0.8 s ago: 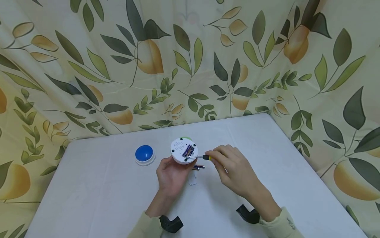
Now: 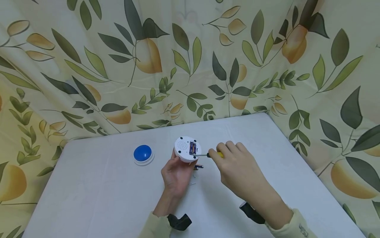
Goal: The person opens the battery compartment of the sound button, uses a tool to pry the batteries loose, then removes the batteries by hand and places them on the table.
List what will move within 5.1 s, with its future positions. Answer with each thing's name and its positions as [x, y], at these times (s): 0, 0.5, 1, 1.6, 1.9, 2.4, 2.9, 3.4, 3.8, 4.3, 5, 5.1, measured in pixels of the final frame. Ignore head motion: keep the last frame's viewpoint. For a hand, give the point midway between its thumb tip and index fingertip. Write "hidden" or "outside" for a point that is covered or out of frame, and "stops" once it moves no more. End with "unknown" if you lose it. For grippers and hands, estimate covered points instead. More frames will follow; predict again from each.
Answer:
pink sound button with white base: [188, 149] [190, 148] [186, 146] [185, 145] [185, 145] [184, 144] [184, 146] [182, 148] [182, 152] [181, 155] stops
yellow-handled screwdriver: [211, 155] [215, 155] [212, 155] [212, 161] [212, 162] [208, 155] [218, 147] [220, 140] [221, 141] stops
purple battery: [191, 148] [194, 146] [190, 143] [190, 140] [189, 140] [188, 140] [188, 142] [185, 145] [185, 150] [183, 154] stops
purple battery: [194, 149] [196, 146] [193, 143] [192, 141] [192, 141] [191, 142] [191, 144] [188, 147] [188, 152] [186, 156] stops
right hand: [223, 157] [225, 159] [221, 159] [217, 162] [215, 158] [217, 157] [226, 148] [226, 142] [227, 142] stops

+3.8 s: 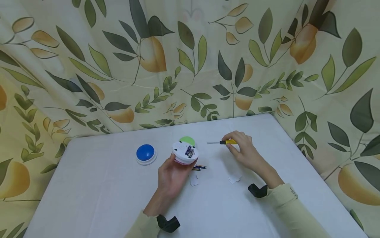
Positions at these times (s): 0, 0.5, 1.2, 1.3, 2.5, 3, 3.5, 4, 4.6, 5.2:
pink sound button with white base: [185, 153] [184, 155] [184, 156] [184, 156] [187, 158] [188, 159] [190, 161] [191, 164] [191, 168] [190, 170]
purple battery: [188, 151] [187, 154] [186, 156] [186, 156] [189, 161] [190, 162] [192, 164] [192, 168] [194, 172] [202, 169]
purple battery: [191, 153] [189, 156] [188, 158] [188, 158] [189, 164] [190, 165] [192, 167] [192, 172] [194, 175] [192, 175]
left hand: [184, 148] [182, 151] [182, 151] [183, 150] [187, 149] [188, 150] [191, 152] [191, 155] [193, 159] [192, 160]
right hand: [231, 143] [233, 147] [232, 144] [232, 145] [228, 146] [217, 154] [209, 163] [204, 168] [206, 172] [213, 170]

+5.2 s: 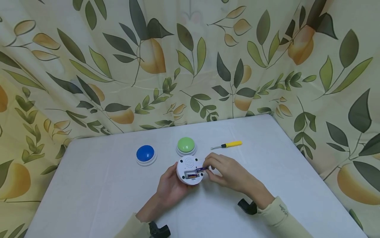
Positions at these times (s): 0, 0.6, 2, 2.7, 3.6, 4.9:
pink sound button with white base: [190, 170] [179, 165] [178, 163] [181, 161] [190, 164] [194, 168]
purple battery: [201, 169] [220, 161] [228, 166] stops
purple battery: [192, 176] [181, 171] [180, 169] [185, 164] [195, 168] [199, 172]
left hand: [191, 160] [179, 157] [178, 155] [179, 154] [188, 156] [196, 160]
right hand: [212, 170] [229, 163] [237, 167] [233, 165] [215, 167] [206, 175]

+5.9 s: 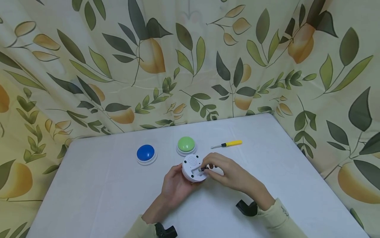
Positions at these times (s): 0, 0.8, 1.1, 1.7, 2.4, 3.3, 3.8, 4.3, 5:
pink sound button with white base: [194, 168] [188, 166] [188, 166] [188, 166] [189, 167] [189, 166] [194, 163] [202, 161] [215, 156]
purple battery: [206, 168] [226, 158] [228, 161] stops
left hand: [195, 160] [188, 158] [188, 158] [188, 158] [189, 159] [190, 158] [194, 153] [209, 152] [224, 152]
right hand: [210, 171] [233, 159] [235, 161] [235, 166] [234, 165] [236, 164] [236, 160] [230, 154] [224, 157]

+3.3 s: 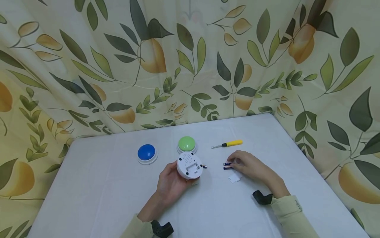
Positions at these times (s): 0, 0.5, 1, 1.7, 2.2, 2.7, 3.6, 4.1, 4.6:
pink sound button with white base: [189, 165] [195, 163] [203, 160] [216, 155] [220, 153] stops
left hand: [190, 158] [194, 153] [210, 151] [224, 151] [225, 150] [226, 150] [224, 150] [219, 151] [202, 151]
right hand: [236, 164] [237, 160] [230, 153] [224, 157] [230, 153] [229, 152] [230, 152] [233, 150] [237, 144]

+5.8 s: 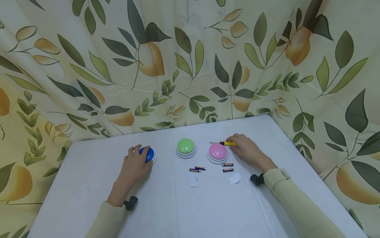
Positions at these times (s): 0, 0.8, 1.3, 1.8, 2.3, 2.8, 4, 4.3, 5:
blue sound button with white base: [147, 155] [147, 157] [147, 155] [151, 154] [157, 153] [163, 155] [166, 157] [165, 155] [172, 160]
yellow-handled screwdriver: [225, 143] [227, 144] [227, 145] [217, 149] [210, 150] [198, 155] [191, 171] [193, 180] [196, 189]
left hand: [157, 154] [156, 154] [155, 151] [160, 150] [164, 147] [167, 147] [170, 149] [169, 148] [175, 151]
right hand: [235, 145] [238, 144] [237, 145] [229, 149] [222, 150] [215, 154] [208, 169] [208, 179] [208, 187]

